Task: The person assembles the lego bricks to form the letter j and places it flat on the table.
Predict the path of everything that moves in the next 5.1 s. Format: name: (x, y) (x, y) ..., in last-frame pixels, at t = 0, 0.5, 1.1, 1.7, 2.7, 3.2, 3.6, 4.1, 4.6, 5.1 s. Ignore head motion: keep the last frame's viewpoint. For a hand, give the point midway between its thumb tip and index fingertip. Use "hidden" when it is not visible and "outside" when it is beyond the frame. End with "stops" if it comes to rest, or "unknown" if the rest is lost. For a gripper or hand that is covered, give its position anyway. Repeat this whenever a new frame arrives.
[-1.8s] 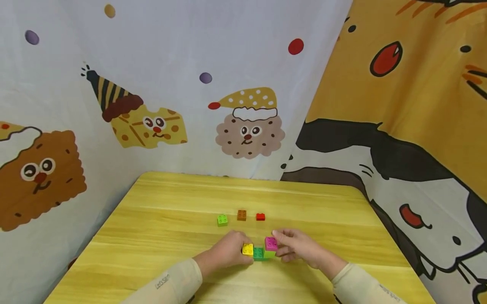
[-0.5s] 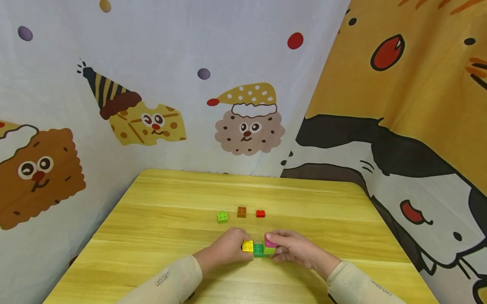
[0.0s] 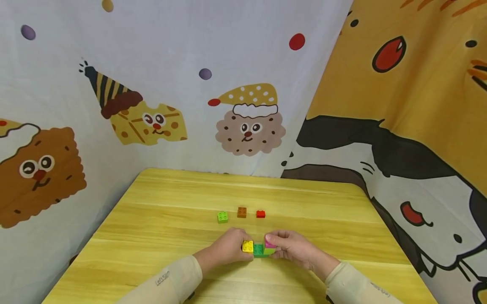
right hand: (268, 238) (269, 235) (268, 236) (267, 237) (265, 236) (265, 237) (269, 234) (277, 211) (255, 211) (250, 213)

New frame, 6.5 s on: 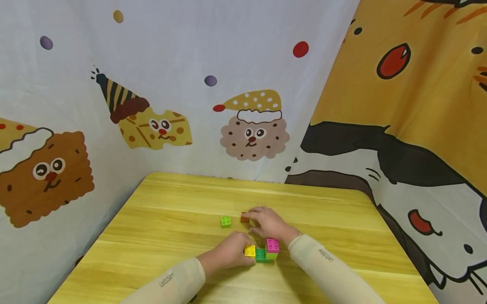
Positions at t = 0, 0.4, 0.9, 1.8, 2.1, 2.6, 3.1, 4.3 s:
brown lego brick: (244, 217) (244, 218) (245, 219) (270, 228) (286, 230) (295, 230) (295, 230) (273, 241)
right hand: (247, 224) (247, 224) (248, 225) (273, 235) (290, 236) (297, 236) (294, 232) (268, 245)

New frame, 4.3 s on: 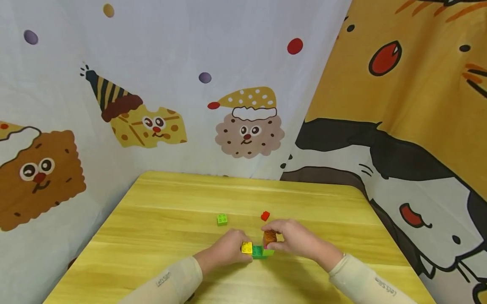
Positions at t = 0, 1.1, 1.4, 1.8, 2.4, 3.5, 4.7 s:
right hand: (265, 242) (264, 231) (264, 233) (266, 235) (268, 237) (265, 236) (264, 236)

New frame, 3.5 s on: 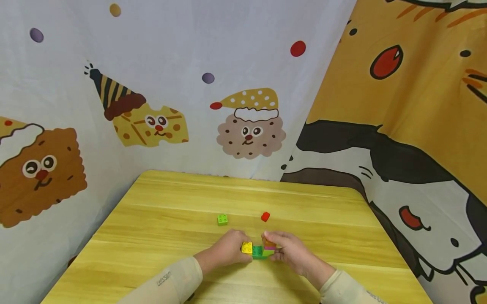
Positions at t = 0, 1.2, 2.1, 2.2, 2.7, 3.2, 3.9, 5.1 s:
lime green lego brick: (222, 220) (222, 220) (222, 220) (222, 220) (222, 220) (222, 221) (234, 221) (288, 229)
right hand: (265, 236) (264, 236) (266, 214) (261, 212) (230, 218) (220, 223) (234, 223) (288, 233)

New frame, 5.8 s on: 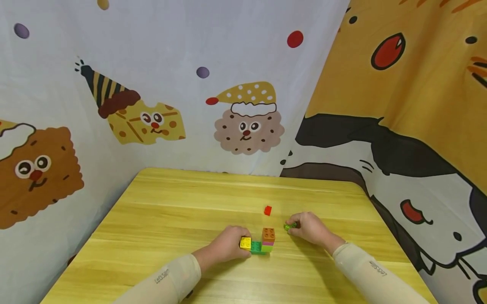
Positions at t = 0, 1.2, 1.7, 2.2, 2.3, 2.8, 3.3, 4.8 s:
lime green lego brick: (289, 226) (291, 224) (285, 216) (271, 226) (271, 227) (270, 230) (270, 231) (269, 234)
right hand: (289, 230) (290, 225) (283, 219) (269, 230) (268, 231) (269, 235) stops

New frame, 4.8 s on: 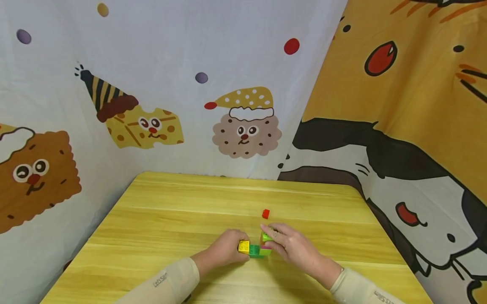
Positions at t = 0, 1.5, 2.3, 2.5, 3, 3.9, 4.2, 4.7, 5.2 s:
lime green lego brick: (267, 236) (268, 238) (268, 237) (269, 237) (268, 238) (268, 233) (268, 232) (268, 232) (268, 226)
right hand: (265, 238) (264, 233) (263, 234) (264, 234) (264, 234) (272, 228) (268, 233) (267, 233) (267, 226)

